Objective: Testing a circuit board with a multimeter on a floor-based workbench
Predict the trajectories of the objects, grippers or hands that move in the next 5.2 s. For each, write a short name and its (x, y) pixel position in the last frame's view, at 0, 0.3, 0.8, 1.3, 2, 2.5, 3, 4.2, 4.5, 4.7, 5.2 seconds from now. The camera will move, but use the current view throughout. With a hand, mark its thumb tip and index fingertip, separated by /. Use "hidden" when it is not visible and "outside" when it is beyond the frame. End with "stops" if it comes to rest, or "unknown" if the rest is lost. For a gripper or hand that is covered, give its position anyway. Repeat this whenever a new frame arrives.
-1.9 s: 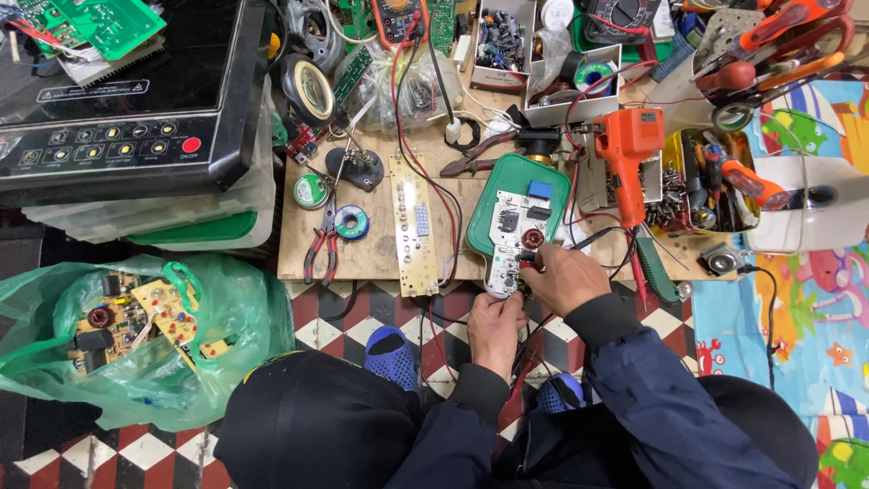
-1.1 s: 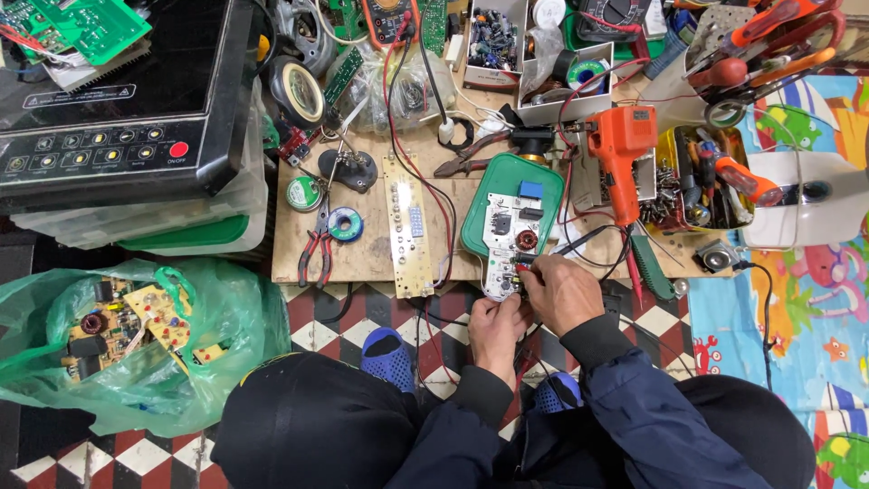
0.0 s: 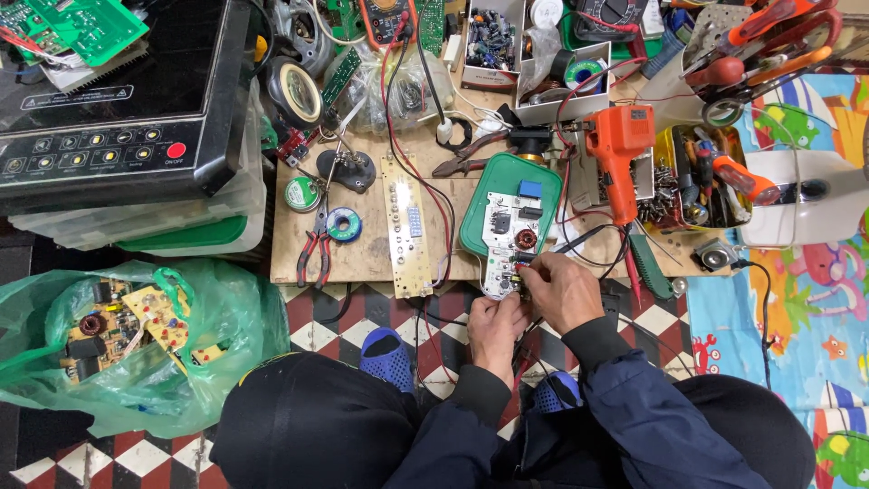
red alligator clip: (523, 269) (525, 268) (525, 265) (520, 263) (531, 258) (518, 261) (516, 263) (509, 262) stops
left hand: (519, 291)/(507, 292) (521, 289)/(510, 292) (520, 288)/(508, 291) (512, 295)/(488, 287) (480, 316)/(466, 301) (467, 316)/(454, 302) (469, 316)/(458, 304) (472, 316)/(462, 305) stops
right hand: (523, 274)/(533, 275) (524, 272)/(533, 269) (523, 272)/(534, 272) (579, 297)/(572, 292) (555, 271)/(555, 260) (552, 277)/(544, 270) (548, 276)/(540, 270) (549, 279)/(544, 274) (553, 276)/(544, 272) (550, 277)/(541, 272) (546, 280)/(538, 271)

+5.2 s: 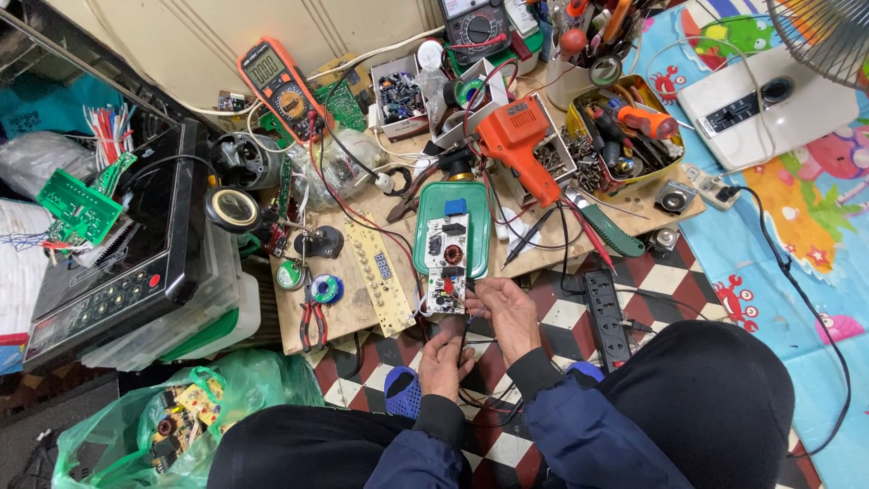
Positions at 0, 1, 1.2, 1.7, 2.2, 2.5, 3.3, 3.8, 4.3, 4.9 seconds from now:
white circuit board with green underside: (447, 259) (439, 254) (432, 255) (427, 274) (435, 277) (439, 280) (454, 235) (458, 230) stops
red alligator clip: (449, 285) (436, 288) (433, 291) hidden hidden hidden hidden hidden hidden hidden
left hand: (455, 342)/(450, 335) (444, 307)/(430, 284) (447, 310)/(424, 288) (432, 314)/(427, 302) (427, 322)/(431, 309) (433, 319)/(436, 312) (437, 272)/(443, 265) (434, 265)/(435, 258) (417, 282)/(417, 271) (399, 299)/(399, 282)
right hand: (482, 291)/(477, 286) (468, 287)/(459, 274) (464, 288)/(454, 272) (460, 302)/(450, 280) (477, 299)/(471, 280) (484, 302)/(485, 289) (454, 287)/(494, 255) (452, 283)/(490, 252) (499, 267)/(507, 244) (515, 276)/(523, 258)

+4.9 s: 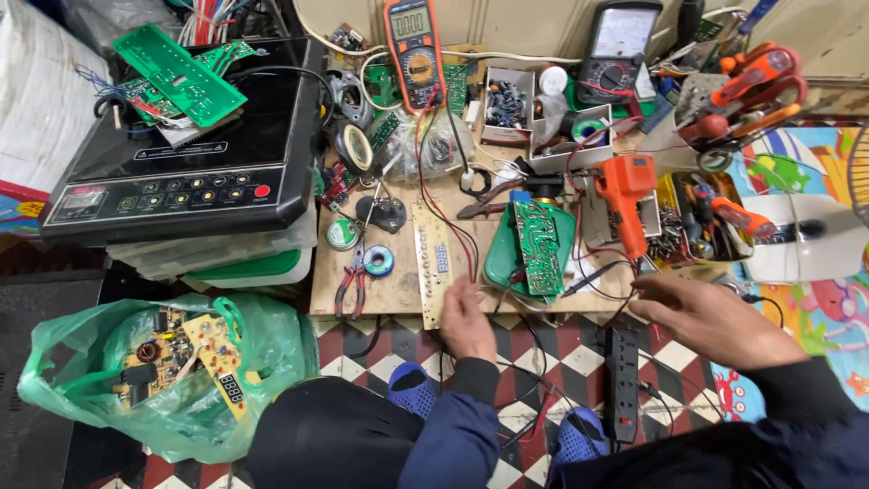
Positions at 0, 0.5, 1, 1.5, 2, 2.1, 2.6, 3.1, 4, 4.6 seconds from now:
red multimeter probe: (543, 412) (543, 412) (543, 412) (550, 412) (539, 428) (540, 431) (552, 413) (495, 377) (471, 390) (499, 334)
black multimeter probe: hidden hidden hidden (533, 427) (537, 432) (538, 434) (544, 441) (524, 396) (461, 392) (507, 346)
left hand: (467, 294)/(466, 278) (482, 348)/(492, 364) (550, 427)/(562, 429) (531, 440)/(526, 428) (515, 439)/(513, 435) (514, 448)/(512, 439) (540, 460)/(533, 447) (526, 454)/(527, 444) (475, 393)/(474, 375) (512, 333)/(516, 320)
right hand: (640, 308)/(636, 294) (668, 311)/(658, 289) (704, 320)/(693, 305) (712, 326)/(707, 314) (705, 330)/(701, 315) (701, 323)/(698, 316) (725, 313)/(720, 307) (525, 419)/(528, 391) (511, 435)/(511, 396) (782, 472)/(772, 456)

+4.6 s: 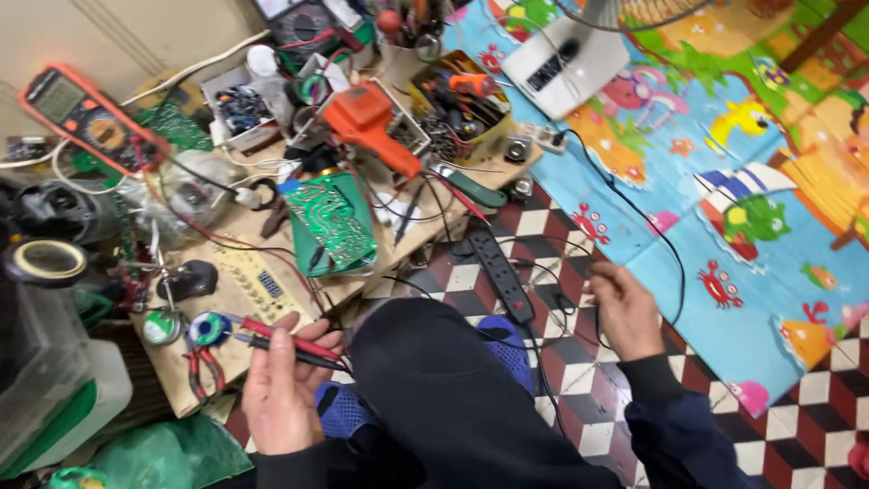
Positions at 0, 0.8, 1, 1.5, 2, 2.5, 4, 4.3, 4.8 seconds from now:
red multimeter probe: (289, 341) (286, 358) (282, 355) (290, 362) (277, 363) (277, 360) (301, 365) (305, 359) (317, 367)
black multimeter probe: (288, 352) (280, 366) (278, 366) (287, 373) (272, 372) (267, 366) (285, 365) (291, 359) (301, 362)
left hand: (276, 341)/(292, 320) (264, 350)/(282, 335) (264, 350)/(283, 338) (274, 355)/(295, 342) (265, 354)/(285, 338) (264, 354)/(285, 332) (292, 356)/(308, 339) (302, 354)/(319, 338) (308, 359)/(326, 342)
right hand: (596, 282)/(588, 273) (549, 275)/(548, 269) (538, 275)/(542, 268) (528, 277)/(531, 270) (518, 283)/(523, 278) (533, 284)/(530, 282) unknown

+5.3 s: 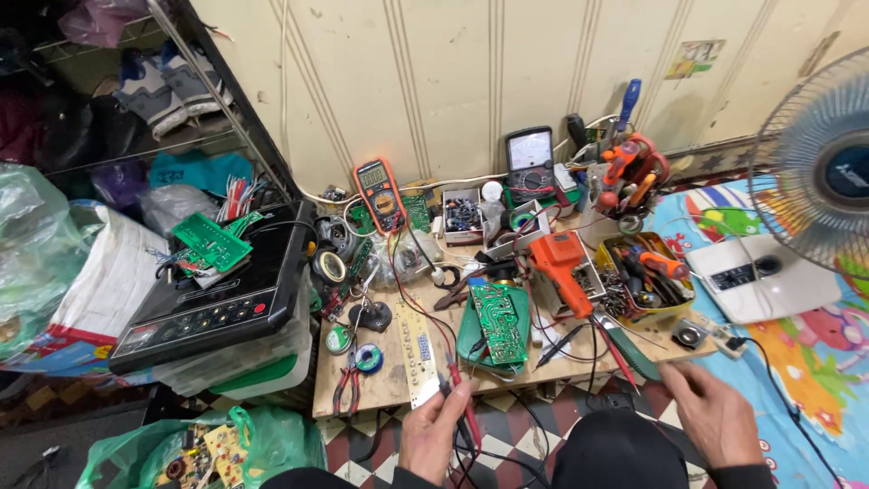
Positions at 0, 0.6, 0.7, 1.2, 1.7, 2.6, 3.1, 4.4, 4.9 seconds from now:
red multimeter probe: (464, 401) (472, 323) (491, 315) (523, 308) (528, 302) (538, 308) (523, 309) (523, 330) (525, 329)
black multimeter probe: (448, 394) (445, 331) (435, 324) (441, 300) (445, 289) (459, 301) (466, 309) stops
left hand: (463, 391)/(474, 395) (452, 320)/(466, 331) (443, 312)/(456, 322) (446, 308)/(445, 295) (438, 307)/(440, 277) (468, 304)/(469, 288) (474, 309)/(478, 304) (468, 314)/(469, 313) (467, 315)/(468, 315)
right hand: (661, 377)/(661, 383) (475, 356)/(471, 357) (493, 343)/(486, 338) (535, 323)/(534, 314) (541, 315)/(540, 310) (538, 316)/(537, 307) (530, 319)/(529, 313) (531, 335)/(528, 331) (532, 334)/(531, 332)

